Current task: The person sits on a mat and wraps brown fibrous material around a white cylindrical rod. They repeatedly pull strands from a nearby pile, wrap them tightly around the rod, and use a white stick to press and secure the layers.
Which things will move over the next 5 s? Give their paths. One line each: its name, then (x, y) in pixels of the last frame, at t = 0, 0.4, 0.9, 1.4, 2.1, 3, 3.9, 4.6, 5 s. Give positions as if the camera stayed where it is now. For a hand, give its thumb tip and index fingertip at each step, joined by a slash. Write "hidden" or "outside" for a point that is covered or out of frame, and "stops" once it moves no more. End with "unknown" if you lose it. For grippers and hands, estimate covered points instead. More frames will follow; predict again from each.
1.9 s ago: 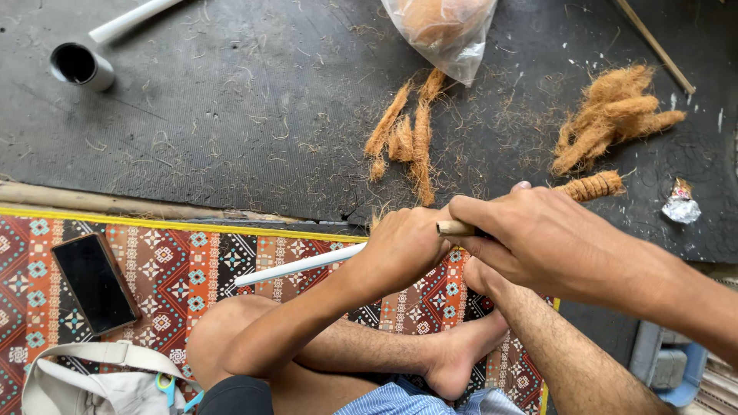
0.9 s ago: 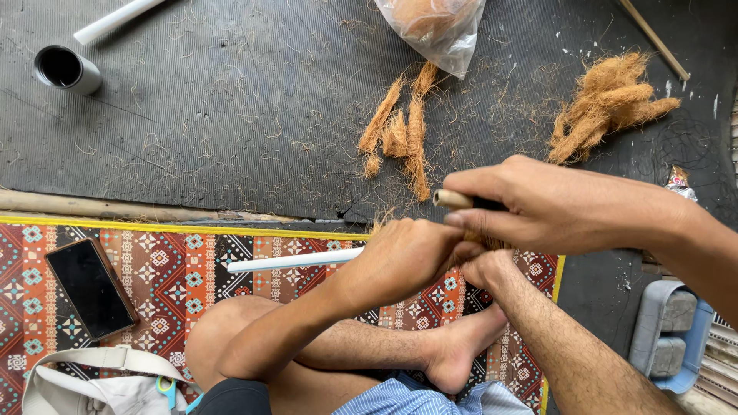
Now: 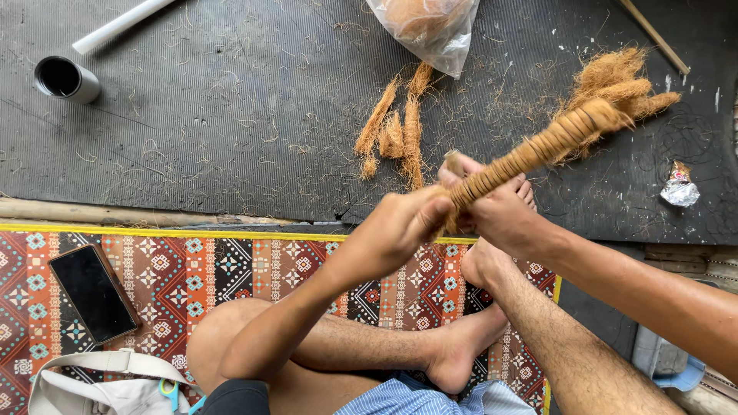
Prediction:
white rod wrapped in brown coconut fiber: (464, 194) (450, 179) (488, 250) (501, 296) (509, 287) (465, 193) (455, 223) (460, 260) (506, 290)
bamboo spool of black thread: (457, 167) (463, 161) (474, 151) (490, 239) (472, 180) (483, 157) (451, 240) (466, 229) (469, 250)
left hand: (447, 202)/(453, 211) (430, 186)/(451, 205) (471, 251)/(483, 276) (487, 311)/(492, 344) (495, 293)/(506, 293) (441, 200)/(449, 221) (464, 232)/(462, 235) (483, 269)/(470, 258) (476, 337)/(477, 315)
right hand: (445, 180)/(444, 190) (461, 167)/(460, 177) (442, 150)/(467, 176) (438, 255)/(472, 224) (423, 194)/(463, 195) (460, 166)/(464, 193) (456, 255)/(467, 230) (447, 250)/(479, 246) (461, 278)/(476, 274)

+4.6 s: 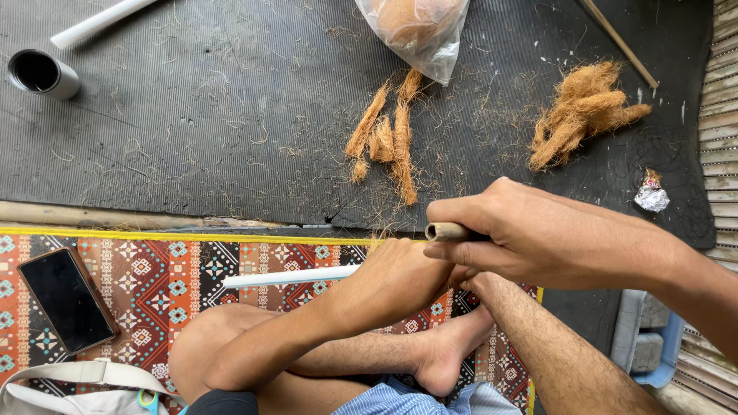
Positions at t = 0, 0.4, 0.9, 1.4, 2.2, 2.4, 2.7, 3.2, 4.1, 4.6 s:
white rod wrapped in brown coconut fiber: (447, 263) (493, 292) (475, 288) (445, 206) (465, 216) (466, 221) (444, 180) (453, 197) (497, 302) (455, 200)
bamboo spool of black thread: (454, 232) (457, 253) (442, 211) (437, 168) (466, 167) (474, 165) (484, 171) (442, 229) (469, 244) (470, 156)
left hand: (471, 271)/(457, 260) (465, 338)/(465, 316) (480, 320)/(469, 281) (426, 234)/(438, 210) (463, 235)/(461, 222) (464, 239)/(451, 230) (443, 201)/(441, 202) (439, 221)/(427, 205) (481, 320)/(468, 292) (451, 217)/(447, 206)
right hand: (436, 253)/(467, 249) (450, 280)/(464, 276) (434, 234)/(446, 227) (425, 185)/(430, 195) (447, 164)/(464, 189) (451, 165)/(470, 188) (463, 174)/(460, 192) (446, 238)/(446, 230) (458, 273)/(491, 266) (453, 167)/(451, 181)

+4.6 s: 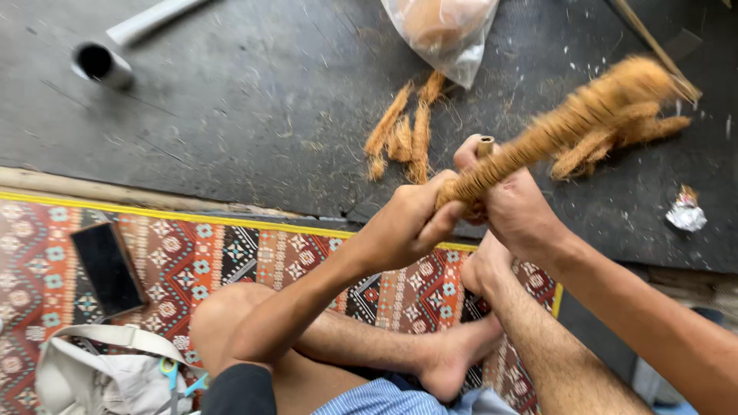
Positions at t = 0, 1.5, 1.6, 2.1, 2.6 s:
white rod wrapped in brown coconut fiber: (466, 188) (538, 240) (538, 237) (524, 221) (509, 236)
bamboo spool of black thread: (484, 149) (604, 236) (599, 229) (580, 213) (561, 239)
left hand: (460, 203)/(459, 195) (449, 273)/(445, 263) (458, 271)/(453, 259) (446, 260)/(454, 234) (429, 263)/(445, 221)
right hand: (467, 159)/(466, 173) (579, 229)/(547, 221) (580, 223)/(544, 212) (554, 190)/(513, 187) (525, 215)/(509, 212)

